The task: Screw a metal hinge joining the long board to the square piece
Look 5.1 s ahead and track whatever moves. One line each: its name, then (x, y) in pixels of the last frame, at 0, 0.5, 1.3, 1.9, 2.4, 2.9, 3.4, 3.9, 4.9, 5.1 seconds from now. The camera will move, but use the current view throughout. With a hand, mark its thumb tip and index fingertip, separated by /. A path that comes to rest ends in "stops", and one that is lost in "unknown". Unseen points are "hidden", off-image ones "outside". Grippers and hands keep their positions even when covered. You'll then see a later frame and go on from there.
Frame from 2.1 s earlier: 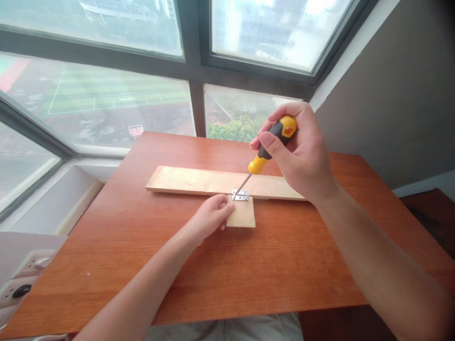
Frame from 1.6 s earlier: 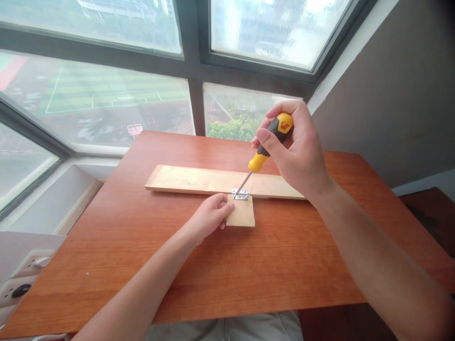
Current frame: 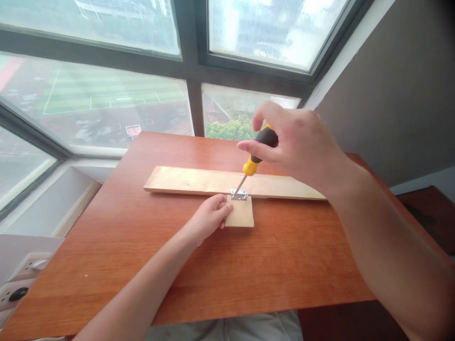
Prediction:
right hand: (246, 144)/(251, 134) (248, 149)/(247, 141) (247, 154)/(247, 145) (250, 151)/(244, 141) (246, 155)/(243, 138) (248, 149)/(250, 139) (253, 158)/(241, 145) (256, 165)/(243, 154) (250, 155)/(248, 144) (249, 157)/(243, 147)

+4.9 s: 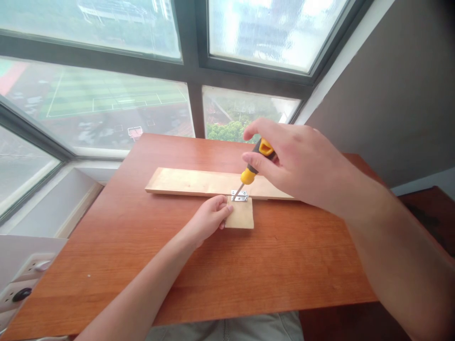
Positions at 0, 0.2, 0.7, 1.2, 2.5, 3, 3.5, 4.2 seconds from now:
right hand: (249, 157)/(247, 145) (249, 159)/(243, 148) (251, 163)/(236, 148) (247, 160)/(243, 144) (248, 160)/(246, 141) (248, 169)/(235, 146) (249, 167)/(239, 151) (245, 168)/(244, 154)

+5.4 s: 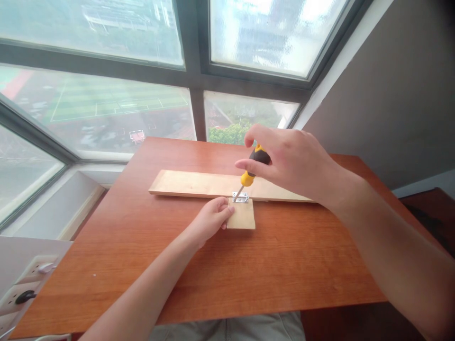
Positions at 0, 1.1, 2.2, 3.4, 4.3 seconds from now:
right hand: (244, 162)/(250, 150) (252, 165)/(242, 152) (249, 166)/(246, 151) (259, 176)/(249, 168) (258, 170)/(250, 156)

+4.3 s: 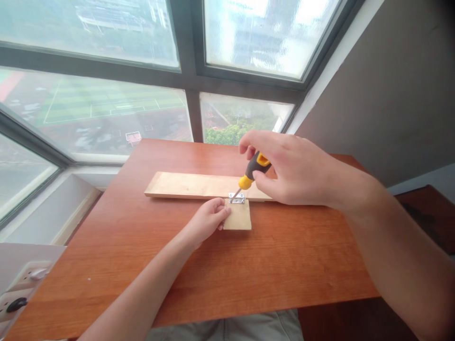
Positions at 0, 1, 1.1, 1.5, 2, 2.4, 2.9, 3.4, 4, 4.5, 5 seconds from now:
yellow and black screwdriver: (249, 176) (241, 177) (242, 177) (248, 171) (270, 169) (268, 169) (268, 169) (266, 172) (266, 173) (263, 170) (259, 168)
right hand: (252, 171)/(244, 157) (242, 175)/(230, 159) (238, 169)/(236, 154) (240, 156)/(252, 151) (273, 146)/(279, 148) (271, 146)/(275, 148) (273, 147)/(276, 149) (269, 160)/(271, 159) (266, 159)/(271, 158) (262, 153)/(271, 153) (257, 153)/(255, 145)

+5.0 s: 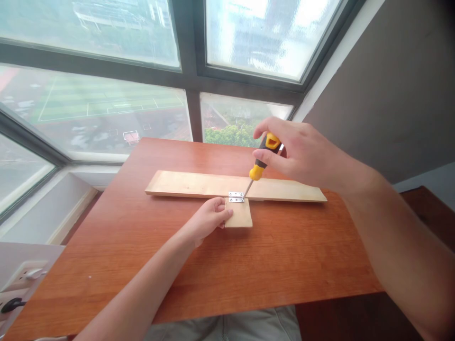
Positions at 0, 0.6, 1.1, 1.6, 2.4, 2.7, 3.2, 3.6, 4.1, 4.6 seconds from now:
right hand: (258, 152)/(256, 144) (257, 152)/(263, 147) (262, 156)/(259, 148) (269, 162)/(255, 149) (262, 153)/(262, 146) (257, 150)/(263, 142) (256, 155)/(261, 144) (259, 150)/(263, 143) (256, 154)/(263, 148) (264, 158)/(263, 151)

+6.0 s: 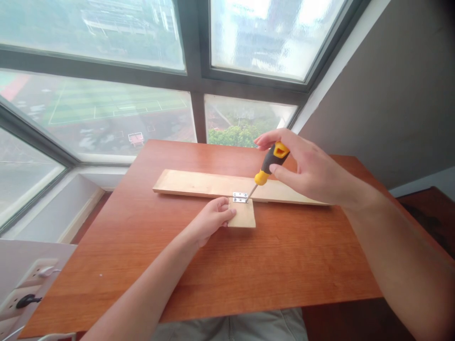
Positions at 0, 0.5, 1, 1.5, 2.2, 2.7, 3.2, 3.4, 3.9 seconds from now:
right hand: (270, 166)/(260, 149) (265, 167)/(260, 144) (262, 164)/(265, 142) (264, 161)/(267, 143) (268, 160)/(263, 146) (266, 159)/(267, 148) (262, 163)/(261, 147) (264, 163)/(262, 151) (264, 164)/(257, 149)

